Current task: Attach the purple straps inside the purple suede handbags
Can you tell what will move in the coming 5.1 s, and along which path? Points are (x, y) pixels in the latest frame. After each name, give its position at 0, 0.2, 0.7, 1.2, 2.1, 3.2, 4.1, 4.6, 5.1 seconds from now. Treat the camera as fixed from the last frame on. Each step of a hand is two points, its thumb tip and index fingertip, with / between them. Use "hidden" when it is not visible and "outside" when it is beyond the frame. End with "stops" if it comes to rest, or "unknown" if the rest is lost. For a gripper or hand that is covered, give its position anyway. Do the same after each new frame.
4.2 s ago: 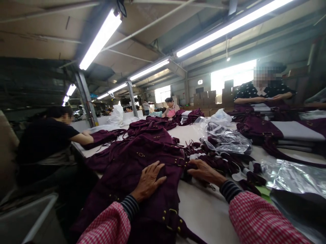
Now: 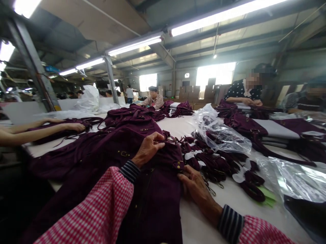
purple suede handbag: (135, 193) (127, 213) outside outside (131, 193) (126, 169) (129, 167) (128, 173) (127, 190)
left hand: (164, 145)/(164, 140) (148, 174)/(150, 173) outside outside (163, 151)/(160, 158) (177, 136)/(174, 139) (173, 127)/(175, 132) (169, 131)/(169, 134) (181, 176)/(193, 187)
right hand: (179, 174)/(175, 171) (178, 174)/(177, 171) (178, 175)/(178, 170) (178, 176)/(178, 173) (198, 200)/(196, 200) (175, 170)/(168, 156) (177, 135)/(174, 134) (194, 235)/(199, 226) outside

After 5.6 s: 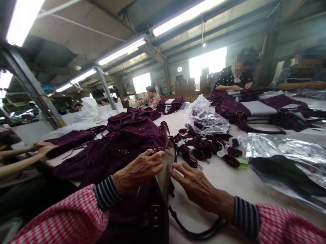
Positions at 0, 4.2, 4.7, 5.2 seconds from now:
right hand: (184, 181)/(170, 178) outside (302, 224)/(318, 241) unknown

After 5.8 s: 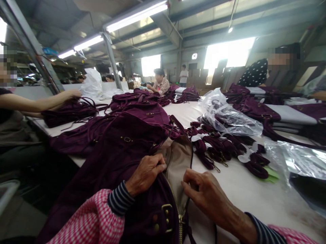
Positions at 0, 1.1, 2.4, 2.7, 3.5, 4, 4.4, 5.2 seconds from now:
purple suede handbag: (130, 186) (129, 188) (138, 161) (133, 161) (130, 176) (129, 170) (134, 165) (140, 155)
bundled purple strap with white wrap: (204, 150) (204, 150) (204, 150) (207, 155) (216, 169) stops
left hand: (166, 165)/(163, 170) (166, 165)/(164, 171) (177, 172)/(178, 174) (180, 171)/(178, 176) (179, 172)/(179, 177) (174, 171)/(181, 172) (177, 170)/(182, 163) (192, 154)/(189, 159)
right hand: (185, 184)/(190, 190) (182, 184)/(184, 189) (180, 171)/(180, 168) (192, 155)/(193, 154) (223, 163)/(219, 155) (173, 175)/(175, 167) (176, 173)/(178, 176) (174, 175)/(176, 176)

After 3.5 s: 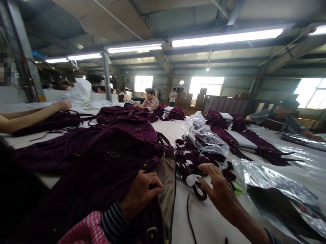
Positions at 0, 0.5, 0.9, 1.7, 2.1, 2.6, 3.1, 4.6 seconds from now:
purple suede handbag: (112, 193) (114, 186) (120, 179) (128, 170) (123, 169) (122, 174) hidden (124, 198)
bundled purple strap with white wrap: (195, 184) (195, 183) (195, 183) (195, 183) (202, 177) (209, 191) (203, 180) (174, 171)
left hand: (163, 188)/(162, 193) (158, 187)/(164, 187) (161, 185)/(166, 178) (175, 170)/(172, 174) (187, 170)/(187, 165) (190, 190)/(182, 190) (183, 180)/(183, 181) (156, 180)/(163, 174)
right hand: (200, 177)/(197, 171) (157, 191)/(159, 182) (160, 187)/(161, 191) (158, 191)/(160, 192) (159, 194)/(155, 195) (152, 192)/(149, 184) unknown

